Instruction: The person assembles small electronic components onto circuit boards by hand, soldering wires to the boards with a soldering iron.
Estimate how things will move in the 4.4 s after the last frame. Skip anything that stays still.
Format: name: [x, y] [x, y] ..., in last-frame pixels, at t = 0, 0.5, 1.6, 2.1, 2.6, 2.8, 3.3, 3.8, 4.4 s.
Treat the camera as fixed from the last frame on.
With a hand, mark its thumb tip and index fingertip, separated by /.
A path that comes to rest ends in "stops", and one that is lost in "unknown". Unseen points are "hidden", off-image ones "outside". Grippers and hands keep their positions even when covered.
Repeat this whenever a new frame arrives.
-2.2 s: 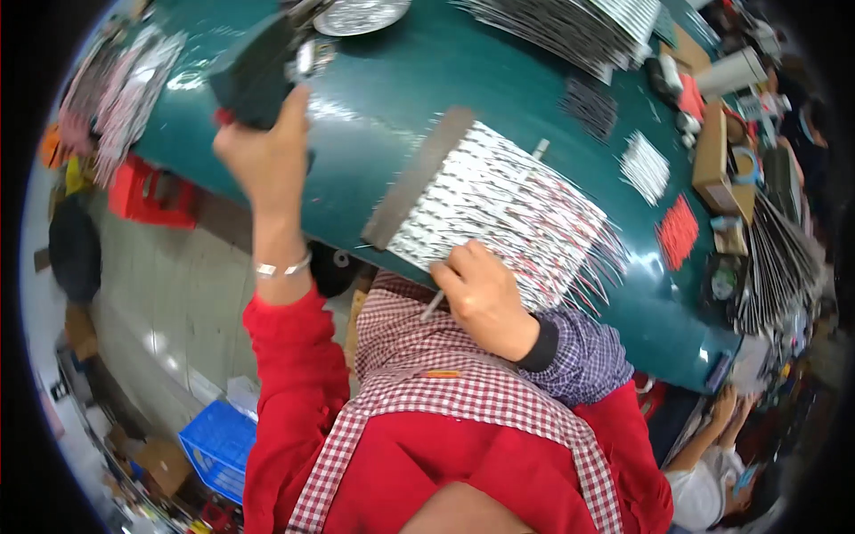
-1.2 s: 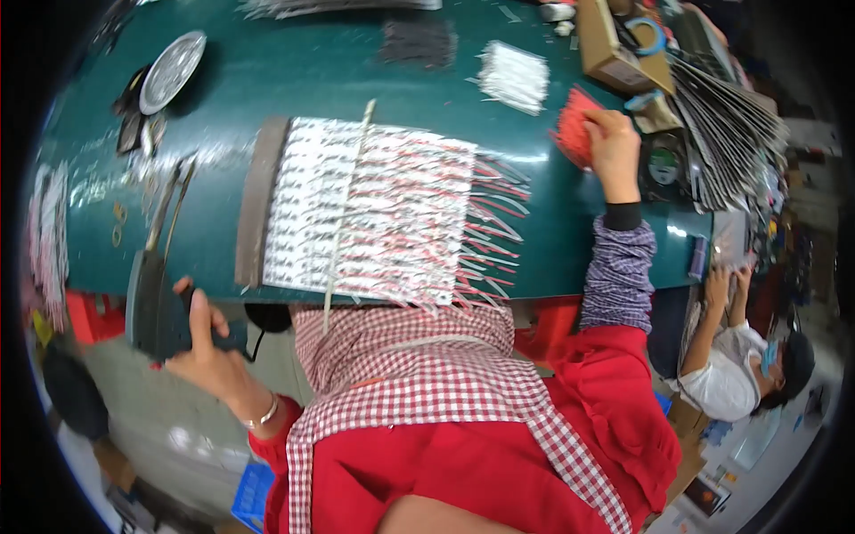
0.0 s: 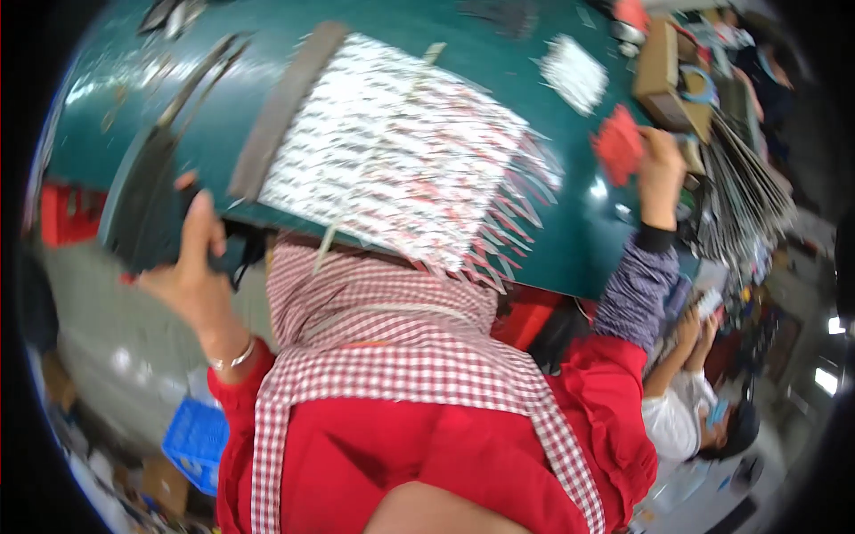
dark green soldering gun: [147, 194] [145, 187] [251, 168] [274, 165] [266, 178] [261, 182] [265, 187] [274, 187] [265, 190]
small bunch of red wires: [636, 138] [627, 126] [396, 79] [391, 84] [391, 82] [392, 81] [389, 96] stops
left hand: [201, 194]/[188, 177] [194, 192]/[181, 173] [279, 210]/[269, 190] [294, 206]/[276, 196] [282, 230]/[284, 211] [277, 227]/[281, 206] [287, 229]/[279, 210] [290, 224]/[276, 206] [284, 228]/[279, 215]
right hand: [645, 138]/[642, 129] [632, 141]/[627, 137] [418, 87]/[405, 75] [417, 96]/[398, 80] [421, 104]/[402, 78] [423, 106]/[404, 79] [415, 117]/[402, 91] stops

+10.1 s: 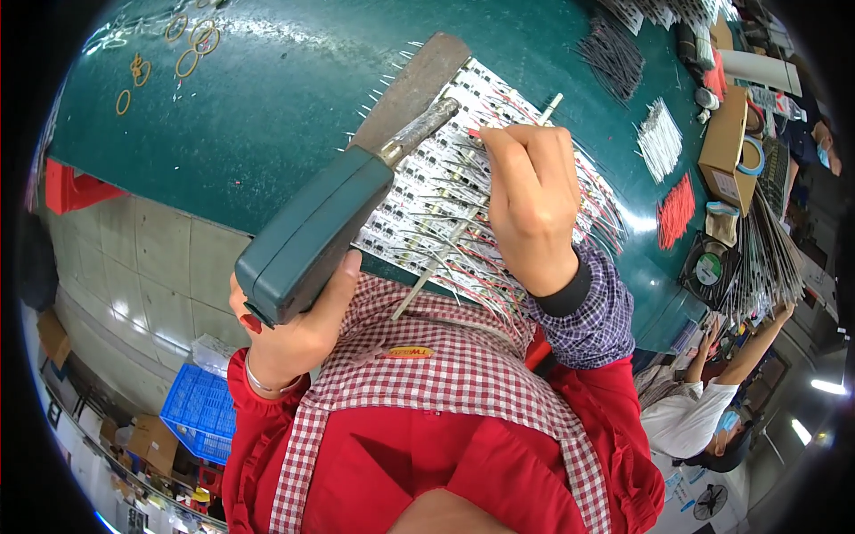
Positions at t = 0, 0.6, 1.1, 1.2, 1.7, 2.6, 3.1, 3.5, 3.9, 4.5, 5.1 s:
dark green soldering gun: [323, 224] [336, 233] [342, 231] [338, 233] [318, 233] [333, 237] [335, 225] [309, 229] [314, 237] [327, 246] [329, 250]
small bunch of red wires: [476, 133] [467, 139] [468, 138] [468, 137] [508, 167] [457, 149] [458, 149] [457, 146] [467, 156] [457, 158] [458, 157]
left hand: [349, 263]/[352, 250] [357, 273]/[350, 256] [360, 271]/[348, 254] [359, 271]/[349, 254] [346, 272]/[347, 258] [350, 271]/[344, 254] [348, 270]/[343, 259] [338, 275]/[335, 260] [340, 272]/[341, 263] [344, 280]/[340, 267] [346, 284]/[339, 263]
right hand: [495, 161]/[493, 135] [491, 166]/[484, 142] [489, 164]/[486, 139] [488, 163]/[486, 140] [534, 200]/[527, 168] [485, 175]/[475, 148] [486, 175]/[476, 148] [489, 177]/[475, 146] [501, 182]/[487, 155] [477, 180]/[472, 162] [481, 183]/[473, 161]

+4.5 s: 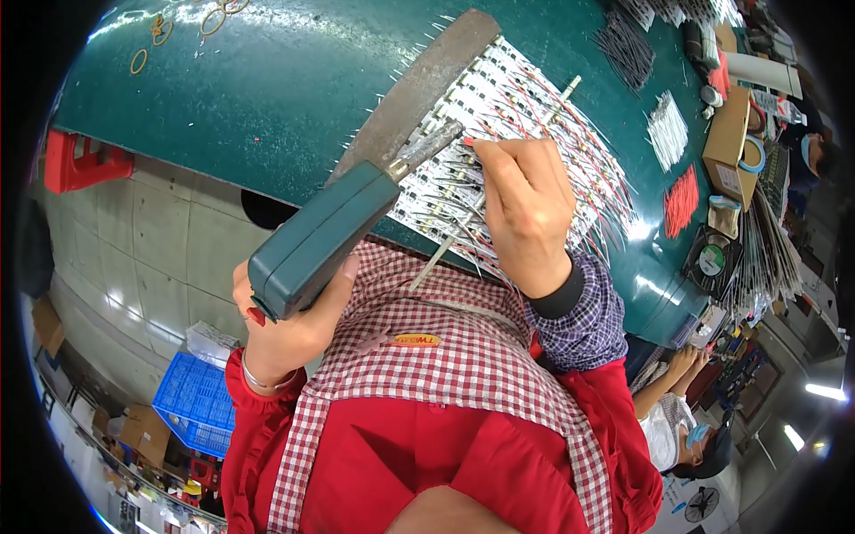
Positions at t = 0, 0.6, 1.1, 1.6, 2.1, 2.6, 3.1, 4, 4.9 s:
dark green soldering gun: [331, 228] [333, 232] [317, 234] [314, 235] [331, 237] [319, 240] [312, 249] [311, 255] [308, 255]
small bunch of red wires: [470, 142] [470, 140] [483, 149] [465, 156] [463, 150] [459, 151] [459, 163] stops
left hand: [349, 265]/[345, 251] [350, 268]/[344, 247] [347, 271]/[340, 253] [339, 270]/[336, 260] [345, 273]/[338, 255] [343, 277]/[340, 263] [340, 281]/[334, 266] [336, 287]/[328, 266] [340, 290]/[325, 256]
right hand: [489, 165]/[486, 146] [493, 169]/[486, 145] [508, 176]/[504, 157] [485, 178]/[482, 161] [481, 173]/[479, 155] [482, 178]/[478, 155] [481, 185]/[477, 166] stops

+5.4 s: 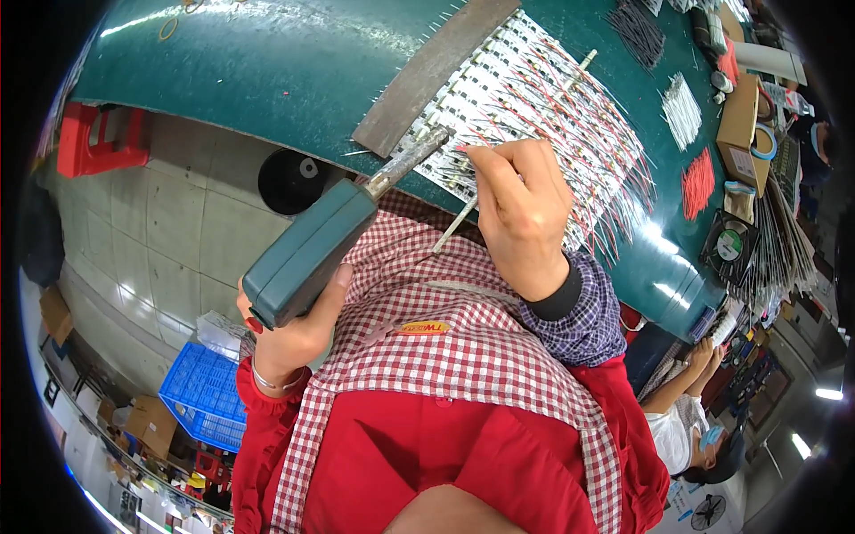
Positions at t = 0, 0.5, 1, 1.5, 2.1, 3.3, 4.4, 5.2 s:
dark green soldering gun: [317, 242] [331, 240] [318, 247] [326, 251] [315, 248] [295, 257] [321, 256] [306, 124]
left hand: [343, 274]/[334, 256] [350, 269]/[341, 248] [350, 283]/[335, 249] [348, 279]/[337, 257] [345, 281]/[329, 249] [333, 285]/[313, 253] [347, 283]/[339, 268] [355, 130]/[327, 111]
right hand: [482, 168]/[481, 152] [487, 170]/[483, 151] [489, 168]/[488, 151] [481, 175]/[477, 161] [485, 173]/[477, 159] [477, 177]/[470, 167] [469, 176]/[464, 168] [556, 155]/[561, 148]

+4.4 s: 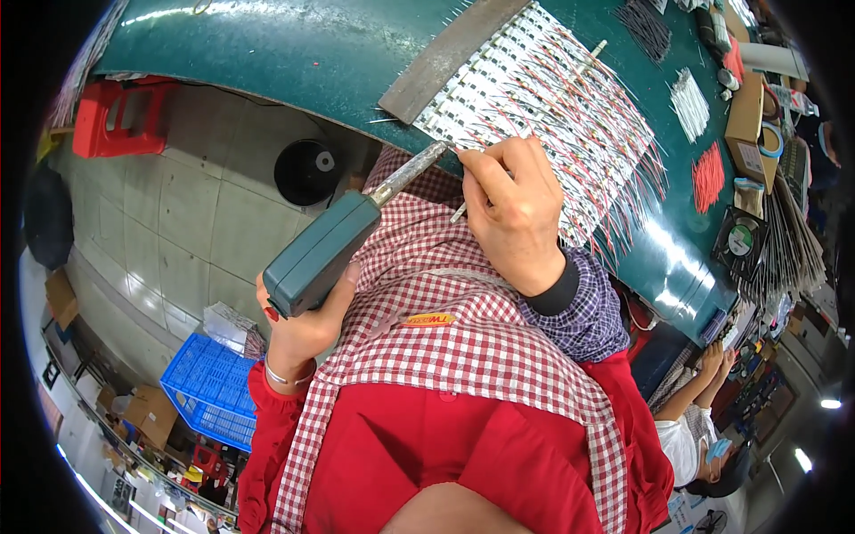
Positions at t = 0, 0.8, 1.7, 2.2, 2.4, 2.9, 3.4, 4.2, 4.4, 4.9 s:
dark green soldering gun: [326, 244] [315, 115] [299, 121] [238, 126] [230, 161] [379, 221] [297, 239] [251, 160] [280, 196] [363, 171]
white circuit board panel with wires: [530, 108] [530, 108] [530, 108] [530, 108] [530, 108] [530, 108] [530, 108] [490, 146] [490, 152] [479, 169]
thin pale stick: [530, 128] [530, 128] [530, 128] [530, 128] [530, 128] [501, 144] [480, 150] [339, 43] stops
flat brown metal bar: [450, 49] [450, 49] [398, 35] [291, 35] stops
left hand: [351, 272]/[344, 257] [362, 122]/[335, 103] [343, 120]/[304, 105] [277, 117]/[243, 117] [274, 135]/[245, 132] [419, 225]/[405, 205] [361, 221]/[359, 211] [293, 140]/[267, 133] [320, 172]/[296, 159] [409, 198]/[393, 169]
right hand: [474, 168]/[468, 159] [559, 145]/[563, 137] [598, 111]/[593, 84] [560, 99]/[542, 83] [588, 92]/[565, 74] [611, 89]/[591, 71] [629, 95]/[621, 70] [558, 144]/[587, 113] [562, 183]/[591, 146] [581, 244]/[578, 220]

